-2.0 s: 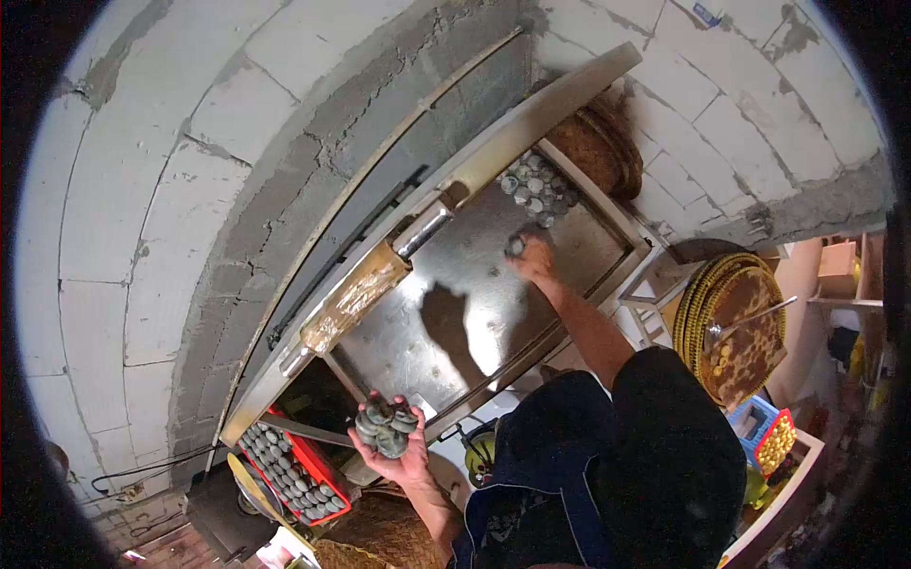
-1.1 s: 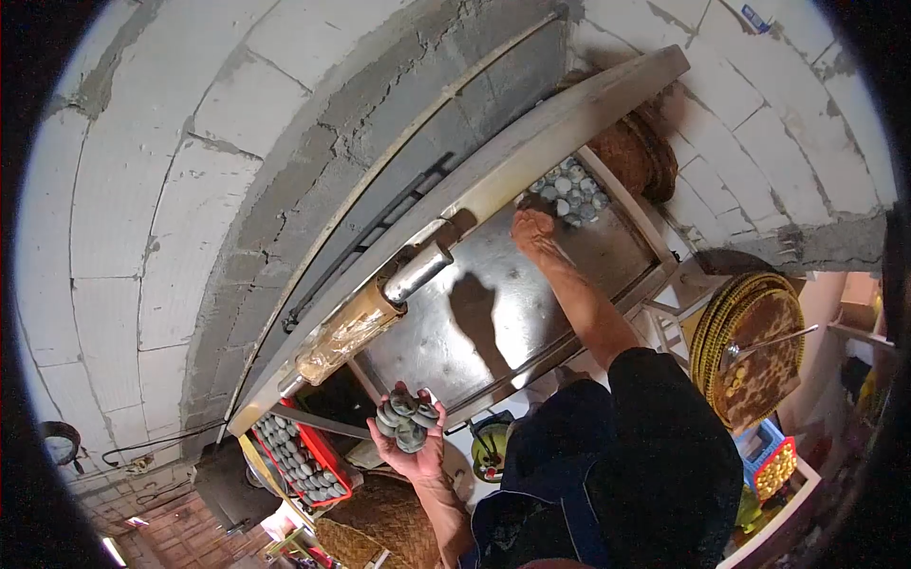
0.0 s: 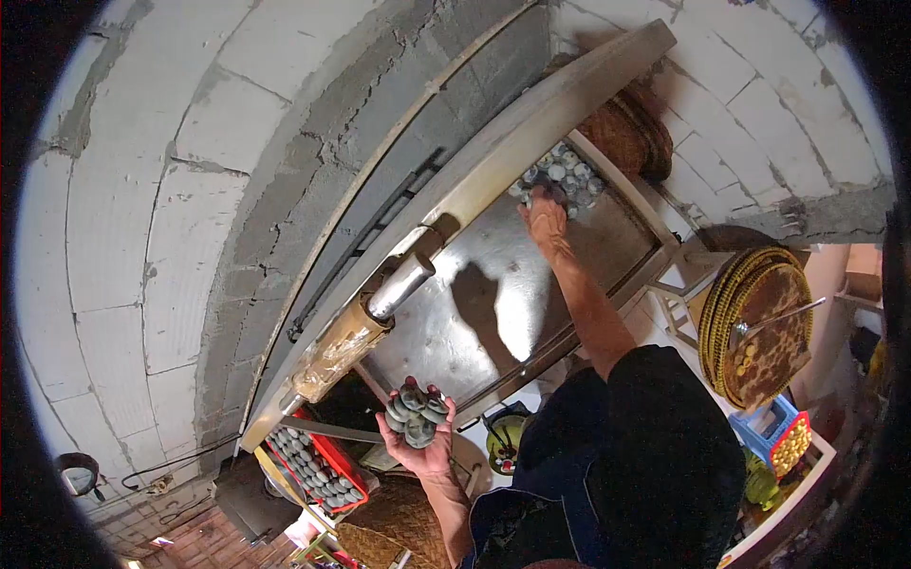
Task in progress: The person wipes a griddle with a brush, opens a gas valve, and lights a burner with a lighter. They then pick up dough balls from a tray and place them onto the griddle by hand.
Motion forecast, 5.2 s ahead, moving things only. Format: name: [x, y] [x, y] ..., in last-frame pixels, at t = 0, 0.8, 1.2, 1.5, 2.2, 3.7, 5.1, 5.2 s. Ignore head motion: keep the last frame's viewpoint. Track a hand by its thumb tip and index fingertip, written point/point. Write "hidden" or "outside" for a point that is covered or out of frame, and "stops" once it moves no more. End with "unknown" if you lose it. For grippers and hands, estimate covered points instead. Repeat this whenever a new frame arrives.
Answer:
handful of grey dough balls: [416, 413] [423, 393] [429, 348] [464, 287] [469, 321] [477, 333] [491, 295] [495, 292]
few grey dough balls: [538, 199] [527, 208] [505, 205] hidden hidden hidden hidden hidden
left hand: [379, 417]/[390, 393] [385, 391]/[402, 369] [392, 344]/[415, 321] [439, 275]/[458, 271] [445, 305]/[465, 302] [463, 316]/[484, 313] [479, 283]/[489, 279] [484, 280]/[492, 280]
right hand: [517, 207]/[536, 194] [508, 216]/[517, 203] [491, 208]/[494, 191] [477, 250]/[473, 249] [498, 200]/[500, 187] [501, 228]/[499, 207] [498, 282]/[501, 274] [504, 293]/[501, 287]

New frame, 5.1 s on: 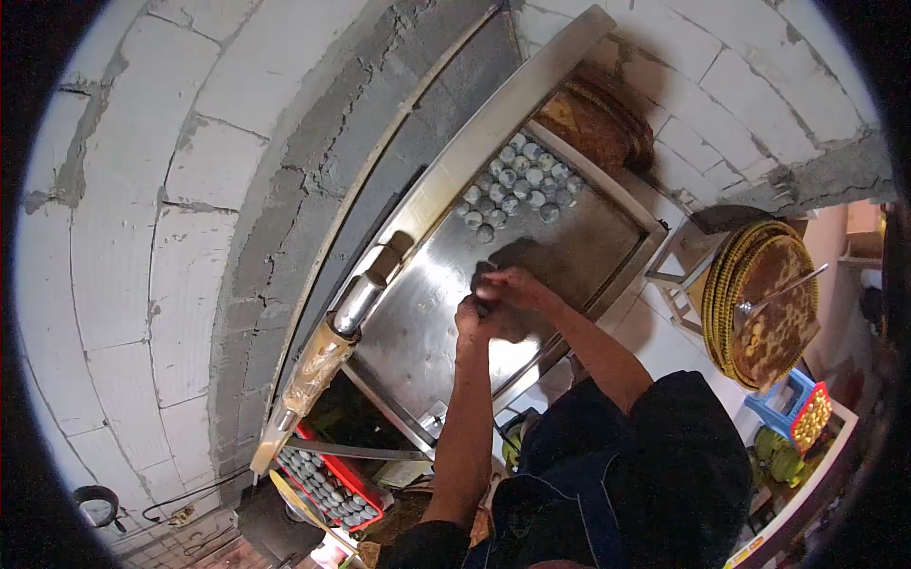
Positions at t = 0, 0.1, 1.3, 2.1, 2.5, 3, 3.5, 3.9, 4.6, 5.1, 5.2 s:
handful of grey dough balls: hidden hidden hidden hidden hidden hidden hidden hidden [356, 547] [340, 546] [334, 545]
left hand: [470, 294]/[479, 289] [475, 291]/[482, 289] [490, 277]/[498, 267] [497, 323]/[504, 316] [487, 406]/[489, 393] [362, 568]/[368, 553] [323, 561]/[324, 548] [333, 533]/[335, 528] [348, 552]/[343, 540] [328, 550]/[323, 537] [323, 550]/[318, 537]
right hand: [485, 291]/[488, 283] [491, 301]/[488, 296] [507, 275]/[505, 271] [507, 262]/[511, 255] [475, 331]/[478, 316] [346, 521]/[341, 509] [354, 515]/[347, 498] [348, 521]/[345, 500] [360, 524]/[358, 506] [343, 529]/[345, 514] [329, 518]/[334, 513]

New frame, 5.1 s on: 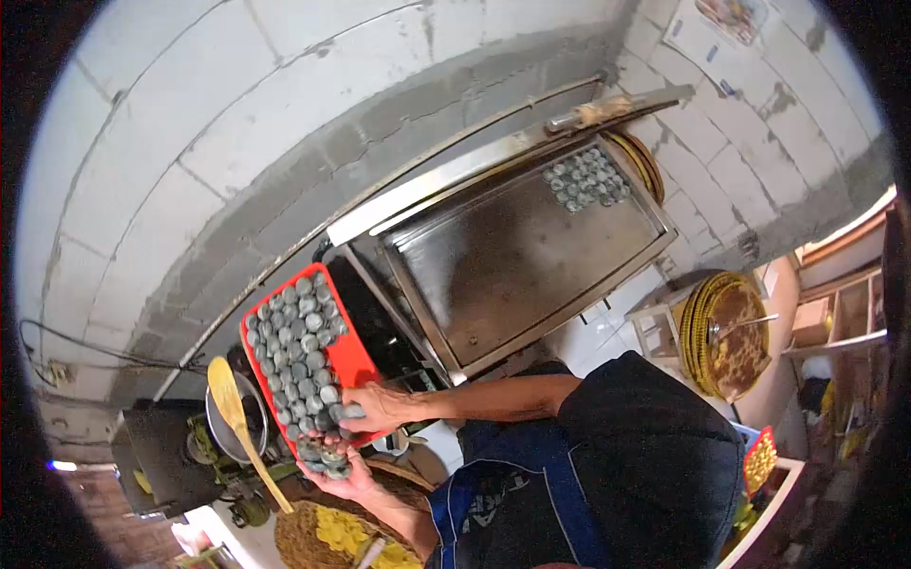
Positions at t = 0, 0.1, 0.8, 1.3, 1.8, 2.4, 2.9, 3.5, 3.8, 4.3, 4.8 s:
handful of grey dough balls: [325, 457] [327, 446] [569, 266] [587, 232] [587, 236] [589, 238] [592, 236] [591, 231] [591, 228] [598, 225] [604, 231]
few grey dough balls: [349, 413] [369, 400] [635, 214] [643, 207] [637, 200] [635, 203] [626, 211] [620, 203] [611, 203] [611, 205] hidden
left hand: [300, 462]/[302, 436] [301, 452]/[305, 425] [542, 250]/[561, 238] [564, 214]/[581, 208] [564, 218]/[580, 212] stops
right hand: [350, 422]/[354, 404] [354, 384]/[353, 388] [626, 212]/[635, 213] [637, 210]/[649, 211] [633, 201]/[640, 207] [626, 204]/[631, 210] [614, 212]/[621, 218] [612, 206]/[621, 203] [607, 211]/[614, 210] [602, 212]/[611, 204] [607, 225]/[594, 230]

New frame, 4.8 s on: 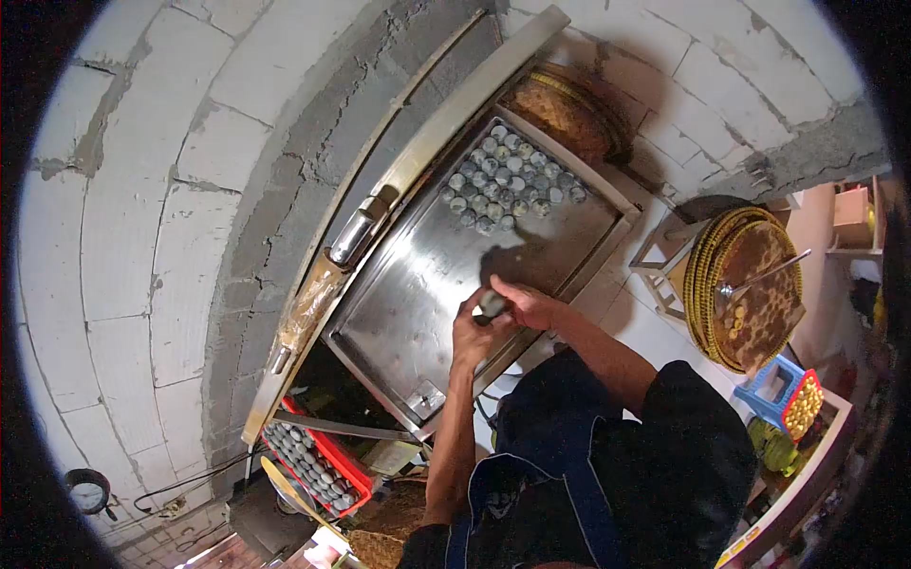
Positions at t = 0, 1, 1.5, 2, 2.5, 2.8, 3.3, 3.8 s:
handful of grey dough balls: [490, 304] [467, 360] [457, 361] [459, 355] [455, 353] [455, 354] [482, 317] [485, 320]
left hand: [499, 313]/[485, 292] [448, 353]/[471, 346] [440, 352]/[456, 348] [445, 356]/[457, 338] [444, 352]/[452, 333] [438, 353]/[454, 335] [474, 307]/[477, 300] [474, 310]/[483, 305]
right hand: [497, 290]/[485, 296] [527, 247]/[535, 243] [518, 244]/[524, 239] [503, 247]/[506, 235] [468, 268]/[467, 259] [503, 248]/[507, 249] [495, 288]/[500, 276] [505, 267]/[514, 248]

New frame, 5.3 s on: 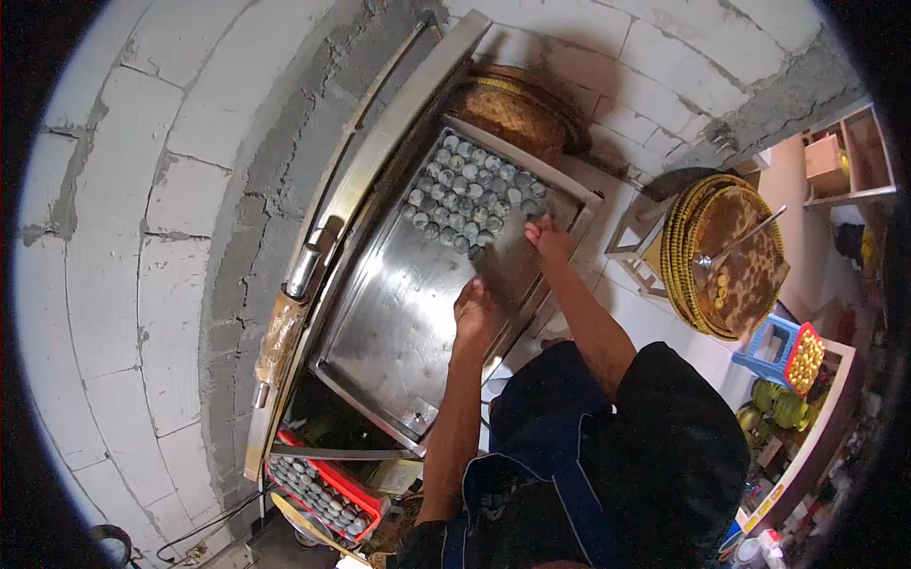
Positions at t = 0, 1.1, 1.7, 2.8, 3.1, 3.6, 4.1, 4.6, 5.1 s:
left hand: [478, 283]/[483, 278] [393, 536]/[387, 512] outside/[337, 564] [339, 554]/[331, 542] [347, 563]/[338, 550] [347, 563]/[339, 553] [350, 559]/[338, 548] [338, 544]/[327, 532] [340, 555]/[327, 541]
right hand: [532, 225]/[534, 221] [381, 491]/[368, 477] [314, 496]/[320, 474] [330, 516]/[319, 499] [338, 533]/[325, 512] [355, 528]/[343, 512] [368, 514]/[348, 512] [331, 519]/[310, 507] [351, 507]/[345, 502]

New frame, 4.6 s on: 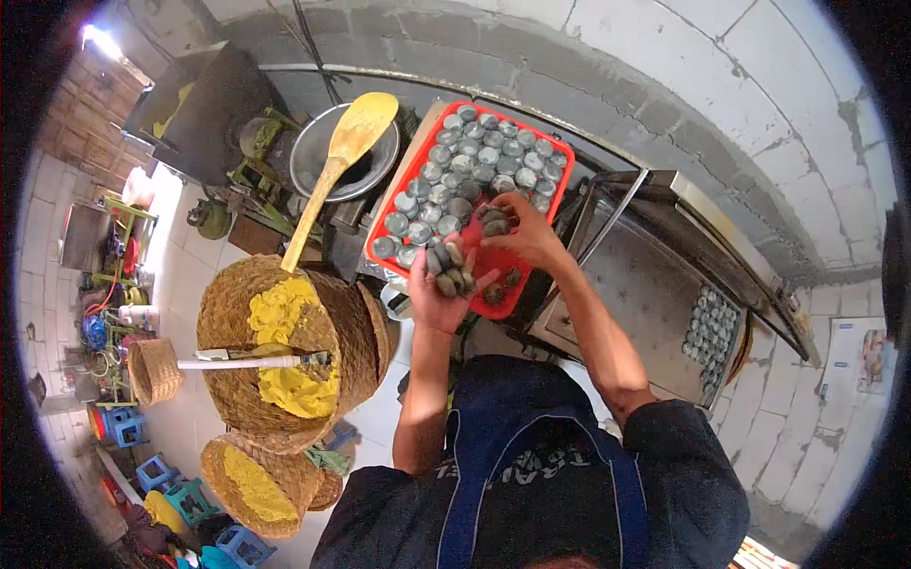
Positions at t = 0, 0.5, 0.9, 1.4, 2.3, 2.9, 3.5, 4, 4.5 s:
handful of grey dough balls: [448, 267] [434, 265] [418, 278] [472, 288] [717, 358] [722, 359] [717, 376] [713, 367] [697, 359]
few grey dough balls: [497, 290] [497, 290] [493, 293] [593, 316] [719, 403] [711, 396] hidden hidden hidden
left hand: [417, 251]/[453, 234] [389, 255]/[433, 234] [371, 271]/[407, 247] [436, 278]/[472, 250] [719, 344]/[731, 335] [726, 344]/[734, 336] [727, 358]/[722, 369] [721, 349]/[719, 362] [703, 340]/[704, 349]
right hand: [489, 244]/[497, 205] [508, 276]/[506, 262] [491, 304]/[489, 293] [588, 315]/[570, 301] [719, 403]/[720, 405] [703, 397]/[710, 395] [719, 374]/[707, 366] [710, 390]/[713, 393] [706, 389]/[706, 391]

